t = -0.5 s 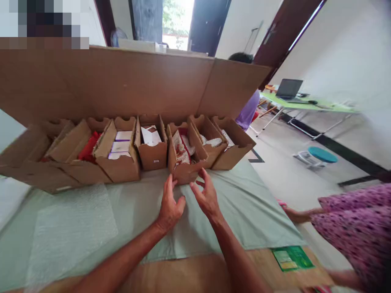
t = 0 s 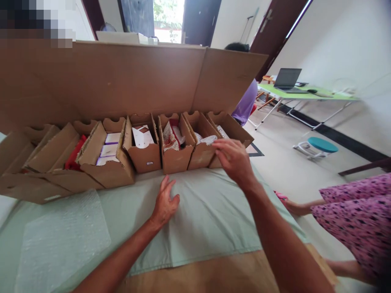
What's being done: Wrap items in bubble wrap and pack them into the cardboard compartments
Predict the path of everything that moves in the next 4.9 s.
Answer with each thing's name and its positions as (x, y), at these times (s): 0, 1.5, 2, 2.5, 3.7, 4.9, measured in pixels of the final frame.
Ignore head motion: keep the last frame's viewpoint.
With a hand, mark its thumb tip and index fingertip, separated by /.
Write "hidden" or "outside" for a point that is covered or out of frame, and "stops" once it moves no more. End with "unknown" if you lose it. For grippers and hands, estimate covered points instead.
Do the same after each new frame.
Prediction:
left hand: (175, 195)/(176, 180) (177, 207)/(184, 201) (177, 206)/(184, 200) (174, 203)/(180, 194) (131, 184)/(138, 171) (139, 172)/(144, 168)

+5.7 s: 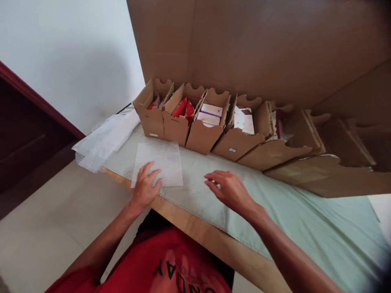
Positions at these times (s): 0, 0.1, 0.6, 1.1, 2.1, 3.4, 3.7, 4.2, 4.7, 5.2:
bubble wrap sheet: (158, 164) (161, 163) (172, 179) (200, 193) (207, 201) (141, 156) stops
bubble wrap sheet: hidden hidden hidden hidden hidden (110, 136) (110, 136) (109, 136) (112, 131) (164, 187)
left hand: (158, 178)/(162, 172) (146, 178)/(149, 172) (163, 196)/(165, 181) (173, 199)/(190, 196) (179, 201)/(186, 201) (85, 155)/(85, 164) (88, 156)/(86, 163) (83, 157)/(80, 160) (89, 130)/(94, 132) (201, 187)/(202, 189)
right hand: (208, 180)/(205, 179) (192, 180)/(190, 175) (190, 191)/(187, 180) (232, 228)/(241, 206) (233, 231)/(229, 227) (223, 204)/(223, 203) (222, 205)/(222, 203) (221, 205)/(221, 203) (222, 207)/(221, 205) (192, 215)/(199, 190)

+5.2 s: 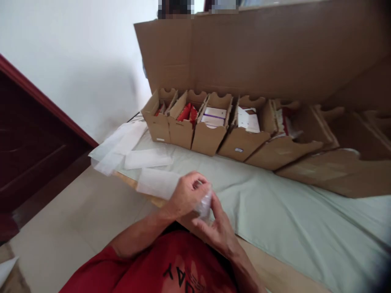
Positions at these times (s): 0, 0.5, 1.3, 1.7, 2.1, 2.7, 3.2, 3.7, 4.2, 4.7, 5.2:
bubble wrap sheet: (171, 187) (239, 209) (229, 201) (229, 202) (232, 202) (249, 204) (237, 204) (240, 209) (242, 203) (249, 208) (251, 213)
left hand: (207, 185)/(208, 187) (207, 212)/(214, 205) (228, 232)/(232, 233) (230, 230)/(239, 226) (235, 230)/(244, 228) (237, 204)/(240, 199) (228, 206)/(232, 196) (215, 209)/(219, 200) (224, 226)/(234, 211) (224, 206)/(218, 209) (217, 193)/(217, 192)
right hand: (199, 213)/(205, 189) (300, 233)/(301, 226) (265, 220)/(254, 216) (267, 219)/(256, 217) (266, 216)/(258, 218) (282, 185)/(274, 181) (258, 215)/(254, 203) (299, 247)/(292, 231) (277, 242)/(263, 236) (293, 242)/(288, 238) (300, 251)/(294, 254)

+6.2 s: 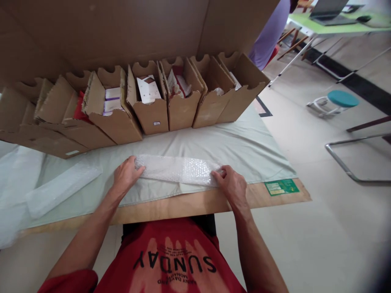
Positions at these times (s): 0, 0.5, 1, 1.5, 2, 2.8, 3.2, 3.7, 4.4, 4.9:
bubble wrap sheet: (177, 170) (188, 171) (187, 179) (171, 163) (173, 162) (174, 163) (174, 160) (166, 174) (178, 181) (192, 162)
left hand: (142, 166)/(136, 160) (142, 152)/(142, 150) (183, 205)/(186, 188) (167, 179)/(169, 181) (163, 176)/(166, 164) (164, 177)/(167, 174) (165, 167)/(165, 159) (164, 174)/(165, 166) (176, 184)/(180, 178) (161, 142)/(162, 129)
right hand: (215, 172)/(219, 172) (219, 185)/(228, 172) (209, 203)/(217, 188) (186, 180)/(189, 165) (177, 179)/(172, 171) (178, 177)/(176, 169) (177, 176)/(174, 166) (171, 174)/(169, 176) (180, 180)/(179, 177) (199, 157)/(198, 154)

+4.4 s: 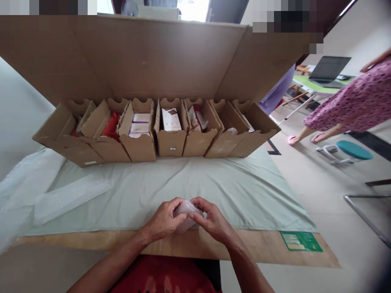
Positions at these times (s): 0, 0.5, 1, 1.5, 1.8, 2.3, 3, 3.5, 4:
cardboard bin with white carton: (171, 129) (171, 129) (171, 129) (171, 129) (171, 129) (171, 129) (170, 131) (230, 197) (221, 195)
bubble wrap sheet: (187, 212) (204, 195) (183, 114) (172, 134) (170, 134) hidden hidden (257, 201) hidden
left hand: (184, 216)/(189, 209) (177, 169)/(179, 157) (165, 149)/(172, 143) (165, 147)/(172, 142) (164, 145)/(172, 140) (164, 159)/(165, 147) (158, 177)/(160, 166) (167, 197)/(159, 175) (184, 210)/(180, 187)
right hand: (190, 213)/(188, 209) (212, 192)/(210, 187) (190, 112)/(188, 107) (177, 130)/(178, 130) (174, 130)/(176, 132) (196, 149)/(194, 150) (175, 136)/(173, 140) (285, 203)/(288, 185) (257, 226)/(260, 198)

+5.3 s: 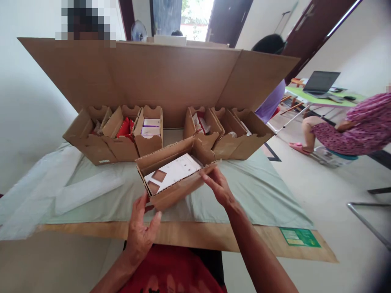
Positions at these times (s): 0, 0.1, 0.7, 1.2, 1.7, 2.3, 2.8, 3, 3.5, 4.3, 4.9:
cardboard bin with white carton: (176, 174) (173, 172) (193, 178) (188, 155) (183, 143) (179, 129) stops
cardboard bin with white and purple boxes: (150, 132) (150, 132) (150, 132) (150, 132) (150, 132) (150, 132) (150, 132) (152, 133) (165, 165) (217, 160) (217, 156)
left hand: (156, 211)/(149, 193) (160, 214)/(153, 194) (165, 193)/(157, 177) (175, 184)/(173, 171) (172, 169)/(171, 160) (177, 165)/(170, 157) (171, 180)/(173, 176) (165, 188)/(167, 187) (140, 194)/(133, 185) (184, 178)/(181, 162) (101, 194)/(103, 188)
right hand: (203, 174)/(200, 165) (199, 168)/(196, 156) (212, 206)/(221, 191) (180, 211)/(182, 188) (180, 184)/(181, 165) (177, 171)/(174, 159) (164, 152)/(163, 140) (157, 142)/(155, 134) (191, 181)/(188, 183) (226, 177)/(229, 172) (205, 197)/(205, 193)

